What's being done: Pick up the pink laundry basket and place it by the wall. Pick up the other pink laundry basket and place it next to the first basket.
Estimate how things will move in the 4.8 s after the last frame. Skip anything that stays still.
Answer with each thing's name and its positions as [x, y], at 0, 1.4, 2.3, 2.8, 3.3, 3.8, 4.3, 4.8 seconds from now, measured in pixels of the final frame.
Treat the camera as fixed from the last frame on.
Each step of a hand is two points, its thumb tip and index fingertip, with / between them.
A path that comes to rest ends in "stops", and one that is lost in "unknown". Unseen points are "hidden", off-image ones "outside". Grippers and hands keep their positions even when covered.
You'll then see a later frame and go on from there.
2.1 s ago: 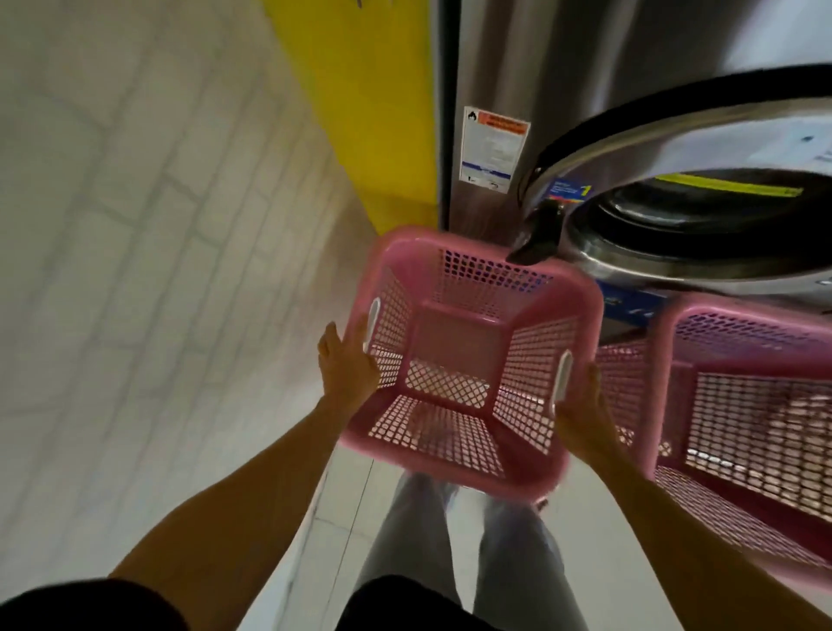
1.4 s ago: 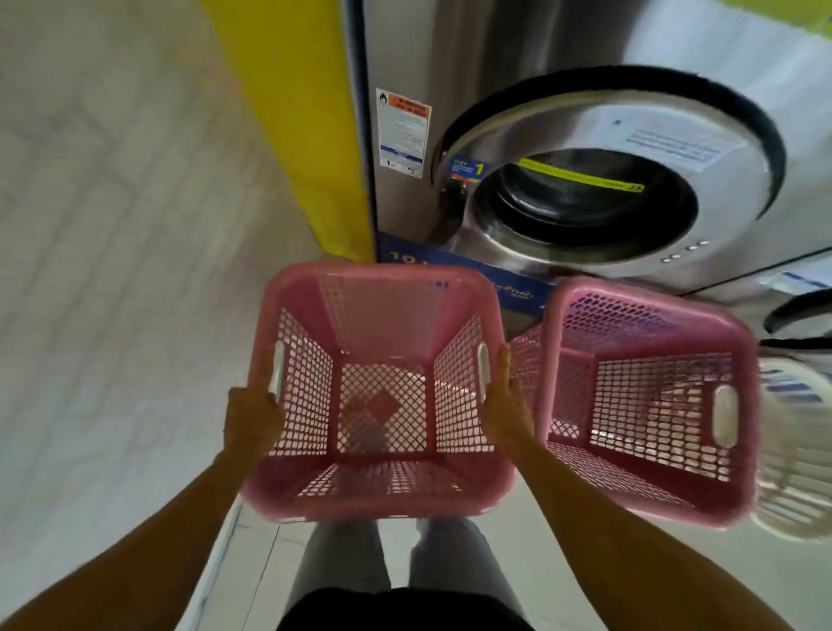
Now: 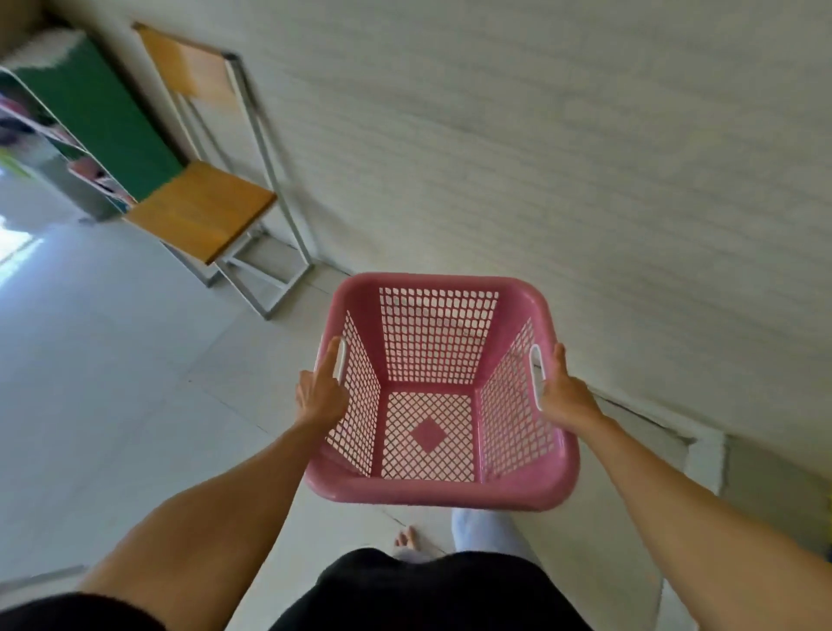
pink laundry basket: [437, 390] [311, 273] [331, 281] [326, 275] stops
left hand: [336, 377]/[335, 335] [257, 244]/[265, 212] [284, 259]/[283, 232] [280, 272]/[304, 264] [376, 318]/[401, 317] [560, 520]/[589, 533] outside outside
right hand: [547, 386]/[563, 338] [363, 268]/[388, 250] [365, 286]/[388, 275] [329, 282]/[352, 282] [419, 358]/[445, 360] outside outside outside

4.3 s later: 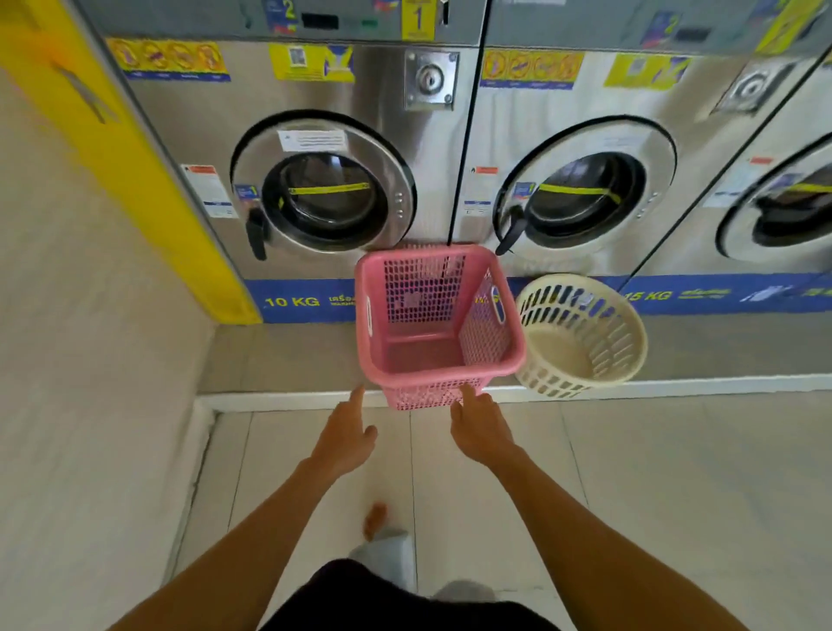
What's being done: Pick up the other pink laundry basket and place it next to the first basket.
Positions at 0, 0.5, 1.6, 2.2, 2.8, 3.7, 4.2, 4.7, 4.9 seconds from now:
pink laundry basket: [435, 325] [435, 325] [426, 357] [367, 464] outside outside outside outside outside
left hand: [372, 429]/[362, 386] [369, 344]/[366, 321] [357, 338]/[342, 310] [324, 569]/[264, 578] outside outside outside outside outside
right hand: [457, 404]/[460, 390] [471, 339]/[478, 332] [493, 305]/[493, 275] [409, 358]/[373, 332] [280, 581]/[211, 574] outside outside outside outside

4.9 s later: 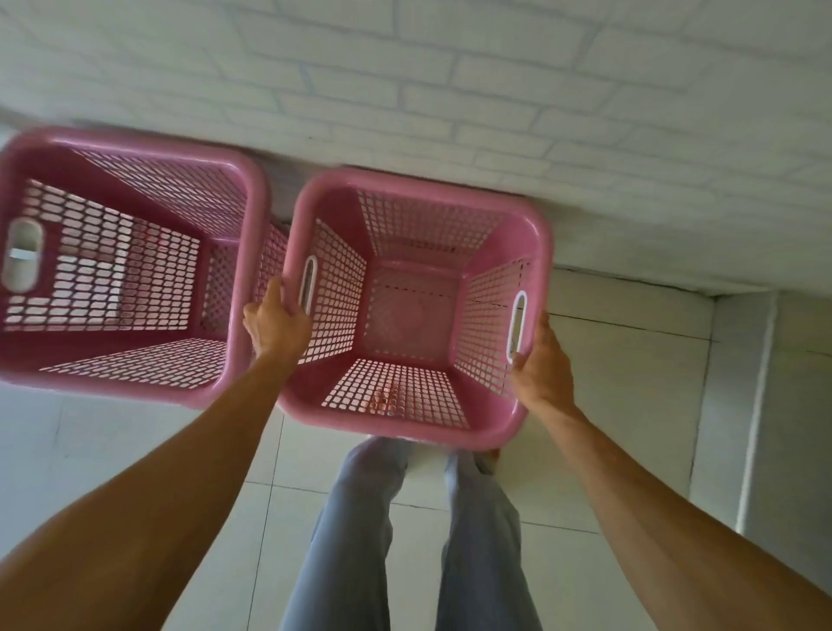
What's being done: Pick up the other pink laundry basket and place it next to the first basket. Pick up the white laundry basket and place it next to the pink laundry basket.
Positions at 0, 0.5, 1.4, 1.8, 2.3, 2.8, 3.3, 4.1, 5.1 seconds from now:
pink laundry basket: [412, 310] [423, 278] stops
left hand: [289, 313]/[282, 278] [379, 388]/[404, 353] outside outside outside outside outside outside outside
right hand: [519, 346]/[534, 310] [526, 435]/[535, 403] outside outside outside outside outside outside outside

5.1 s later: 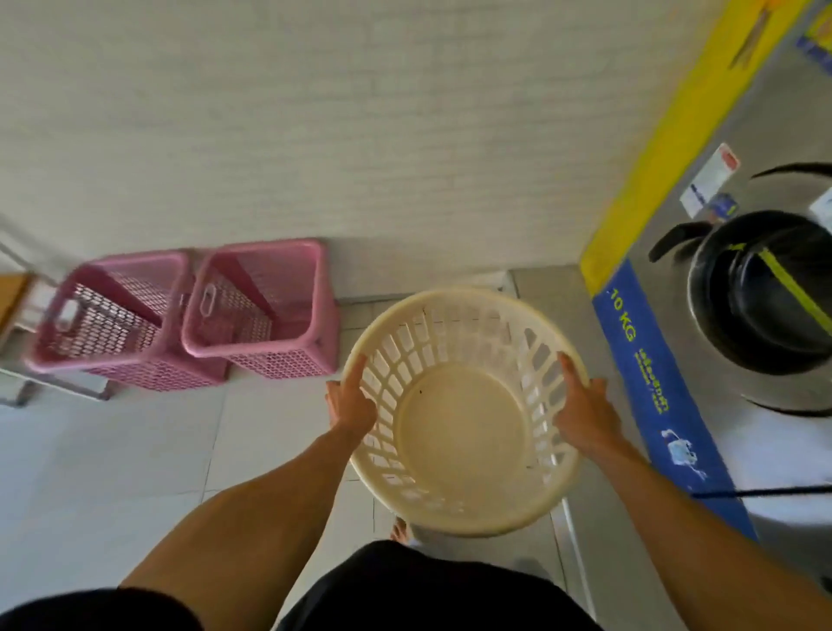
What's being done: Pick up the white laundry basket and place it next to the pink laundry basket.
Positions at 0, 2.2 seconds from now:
round white laundry basket: [464, 411] [402, 324]
left hand: [355, 405]/[365, 354] [351, 322]/[345, 300]
right hand: [569, 411]/[566, 356] [441, 304]/[441, 274]

